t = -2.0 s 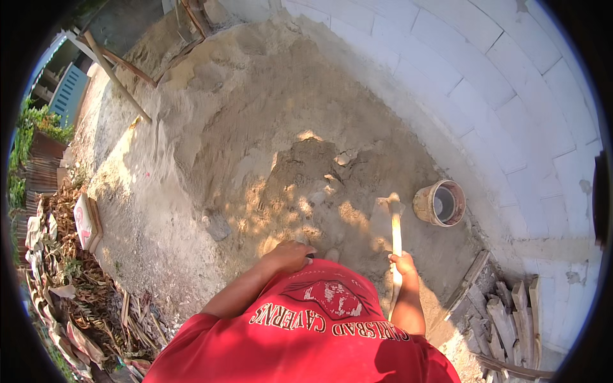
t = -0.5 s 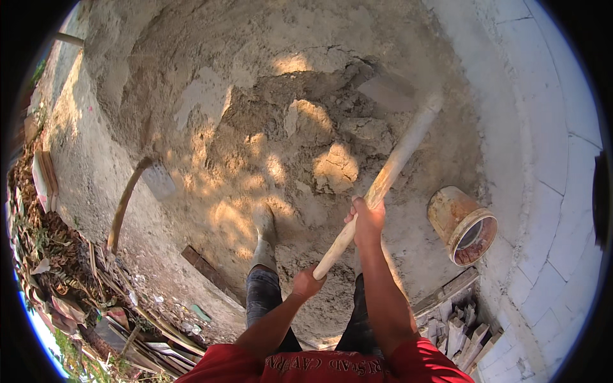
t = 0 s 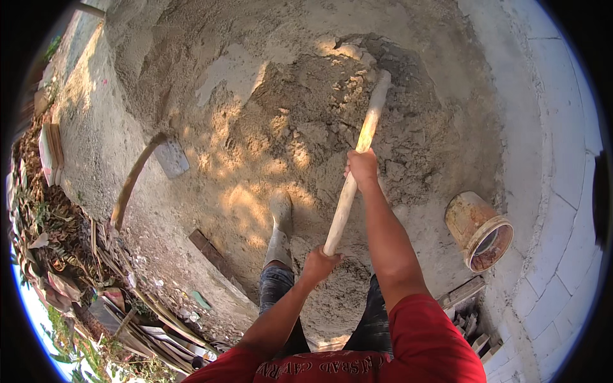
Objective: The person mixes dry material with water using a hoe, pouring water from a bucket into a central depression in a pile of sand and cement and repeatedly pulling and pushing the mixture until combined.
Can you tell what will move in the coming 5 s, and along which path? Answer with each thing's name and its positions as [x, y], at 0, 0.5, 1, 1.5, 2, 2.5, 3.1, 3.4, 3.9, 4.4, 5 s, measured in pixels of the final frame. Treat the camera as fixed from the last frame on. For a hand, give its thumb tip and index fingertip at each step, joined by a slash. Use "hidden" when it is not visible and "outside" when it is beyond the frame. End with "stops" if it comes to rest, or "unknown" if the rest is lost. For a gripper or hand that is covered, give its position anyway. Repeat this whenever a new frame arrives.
hoe with long pale wooden handle: [362, 153] [411, 185] [381, 172] [406, 139] [344, 212] [400, 183] [413, 134] [354, 184] [423, 206] [439, 226] [422, 170]
left hand: [343, 256]/[331, 255] [345, 279]/[340, 269] [329, 267]/[320, 262] [343, 246]/[333, 241] [327, 319]/[317, 319] [376, 275]/[365, 271] [349, 235]/[340, 226] [346, 289]/[336, 294] [365, 336]/[352, 327] [364, 307]/[347, 311] [416, 175]/[393, 165]
right hand: [350, 151]/[354, 151] [379, 207]/[388, 203] [368, 176]/[374, 176] [391, 141]/[399, 138] [331, 223]/[341, 219] [392, 171]/[392, 173] [401, 131]/[403, 129] [344, 182]/[356, 181] [406, 215]/[413, 211] [426, 318]/[427, 313] [413, 320]/[412, 317]

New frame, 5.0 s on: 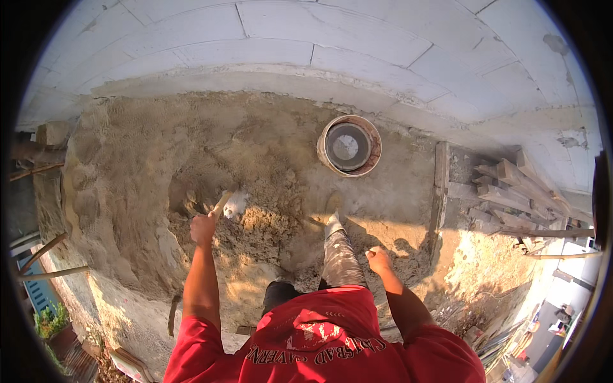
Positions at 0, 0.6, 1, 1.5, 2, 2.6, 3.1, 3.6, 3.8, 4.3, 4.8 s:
hoe with long pale wooden handle: [218, 207] [235, 184] [237, 177] [238, 176] [233, 180] [231, 186] [222, 197] [216, 201] [211, 206] [213, 203] [215, 201]
large stained white bucket: [349, 146] [349, 146] [349, 146] [349, 146] [349, 146] [349, 146] [335, 154] [285, 166] [281, 169] stops
small grey pail: [348, 146] [348, 150] [347, 142] [348, 150] [389, 145] [408, 161] [415, 163] stops
left hand: [213, 215]/[207, 222] [238, 171]/[229, 182] [245, 160]/[235, 172] [249, 154]/[238, 168] [244, 170]/[231, 173] [237, 168]/[226, 180] [216, 189]/[209, 201] [196, 198]/[192, 209] stops
right hand: [367, 251]/[370, 250] [355, 169]/[356, 172] [351, 159]/[355, 159] [332, 169]/[334, 170] [416, 134]/[415, 140] [409, 152]/[415, 152] [361, 152]/[365, 150] [278, 176]/[292, 167] [275, 175]/[290, 163] [272, 171]/[288, 159] [266, 190]/[278, 174]

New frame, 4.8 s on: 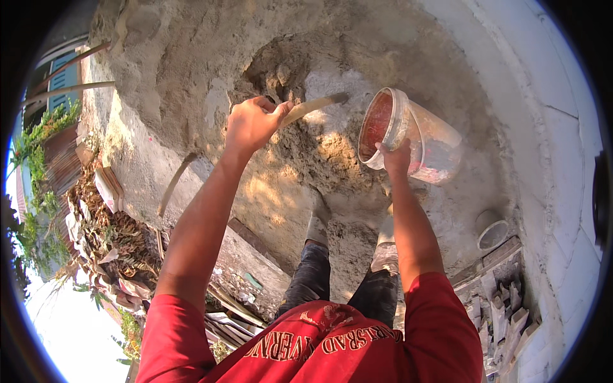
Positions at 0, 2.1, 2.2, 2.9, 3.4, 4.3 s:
hoe with long pale wooden handle: [308, 107] [319, 131] [319, 131] [315, 114] stops
large stained white bucket: [409, 136] [466, 182] stops
left hand: [289, 107]/[270, 115] [297, 173]/[291, 154] [295, 178]/[292, 158] [248, 252]/[247, 252] [235, 245]/[241, 246] [214, 218]/[219, 216]
right hand: [377, 143]/[402, 138] [368, 309]/[374, 303] [364, 313]/[370, 307] [393, 267]/[396, 263] [335, 246]/[342, 237] [263, 291]/[270, 287]

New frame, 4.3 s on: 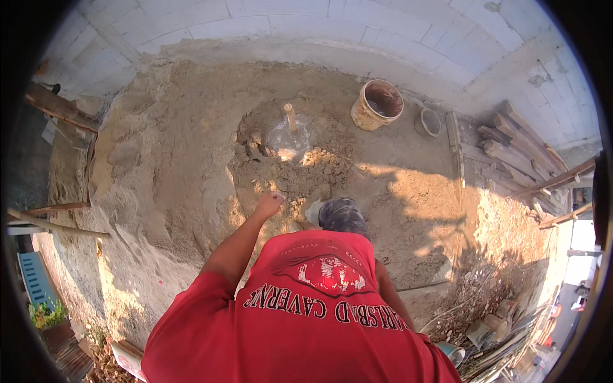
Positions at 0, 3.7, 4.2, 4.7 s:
right hand: [362, 263]/[363, 259] [410, 302]/[408, 302] [389, 309]/[389, 309] [370, 242]/[371, 234]

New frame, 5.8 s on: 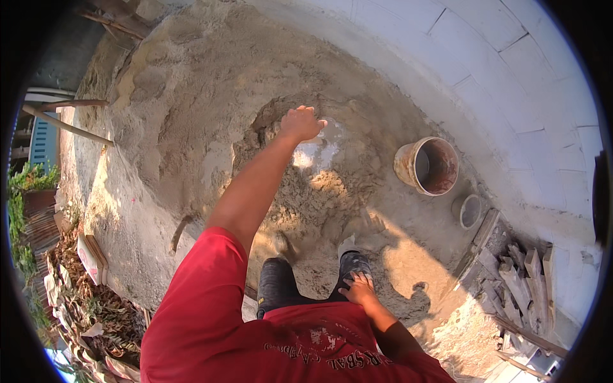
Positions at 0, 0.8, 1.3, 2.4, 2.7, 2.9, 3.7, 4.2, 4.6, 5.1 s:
hoe with long pale wooden handle: [312, 129] [332, 208] [344, 227] [348, 206] [344, 234] [347, 244] [354, 207] [371, 231] [379, 170] [375, 218]
left hand: [323, 122]/[310, 110] [314, 273]/[309, 272] [331, 294]/[328, 296] [332, 279]/[328, 277] [352, 294]/[348, 297] [354, 312]/[349, 313] [352, 289]/[348, 288] [391, 290]/[388, 292] [386, 234]/[382, 232] [391, 289]/[387, 289]
right hand: [341, 290]/[346, 279] [310, 205]/[312, 207] [324, 231]/[329, 233] [321, 210]/[326, 211] [332, 234]/[337, 236] [331, 246]/[337, 248] [327, 219]/[332, 219] [360, 232]/[366, 231] [364, 168]/[369, 168] [362, 227]/[366, 225]

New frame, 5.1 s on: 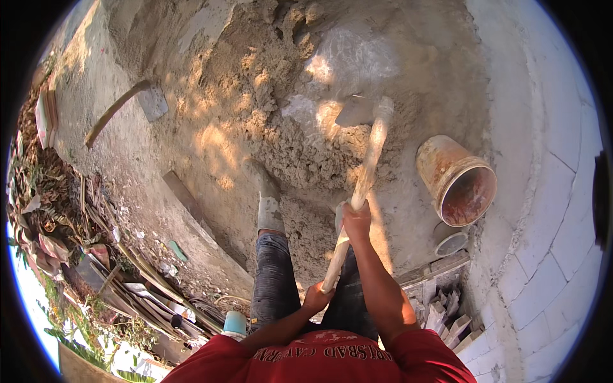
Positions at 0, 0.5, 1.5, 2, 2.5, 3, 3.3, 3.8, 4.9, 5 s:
hoe with long pale wooden handle: [363, 187] [327, 198] [322, 98] [266, 149] [290, 150] [320, 135] [299, 149] [320, 209] [403, 169] [419, 151]
left hand: [335, 290]/[331, 285] [313, 289]/[303, 289] [274, 204]/[271, 196] [261, 256]/[257, 258] [289, 247]/[284, 250] [294, 247]/[288, 243] [300, 248]/[294, 252] [301, 298]/[292, 296] [325, 244]/[322, 236] [350, 219]/[344, 207]
right hand: [346, 203]/[352, 202] [317, 200]/[321, 202] [302, 93]/[312, 97] [259, 155]/[274, 153] [287, 141]/[300, 139] [305, 142]/[317, 141] [294, 147]/[310, 144] [311, 209]/[319, 211] [389, 167]/[395, 169] [417, 138]/[417, 140]

